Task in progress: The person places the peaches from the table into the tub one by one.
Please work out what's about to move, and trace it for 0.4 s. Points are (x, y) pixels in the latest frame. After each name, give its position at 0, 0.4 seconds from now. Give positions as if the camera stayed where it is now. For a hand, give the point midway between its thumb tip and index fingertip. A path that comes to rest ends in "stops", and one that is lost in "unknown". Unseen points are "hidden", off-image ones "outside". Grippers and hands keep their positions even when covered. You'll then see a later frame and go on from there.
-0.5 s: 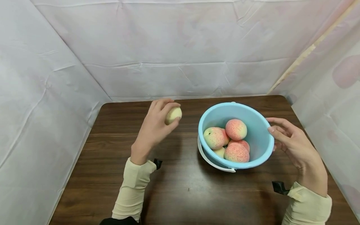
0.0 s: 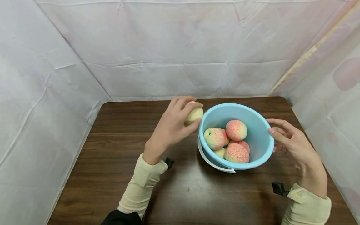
pale yellow and pink peach: (193, 113) (211, 115)
left hand: (200, 114) (217, 116)

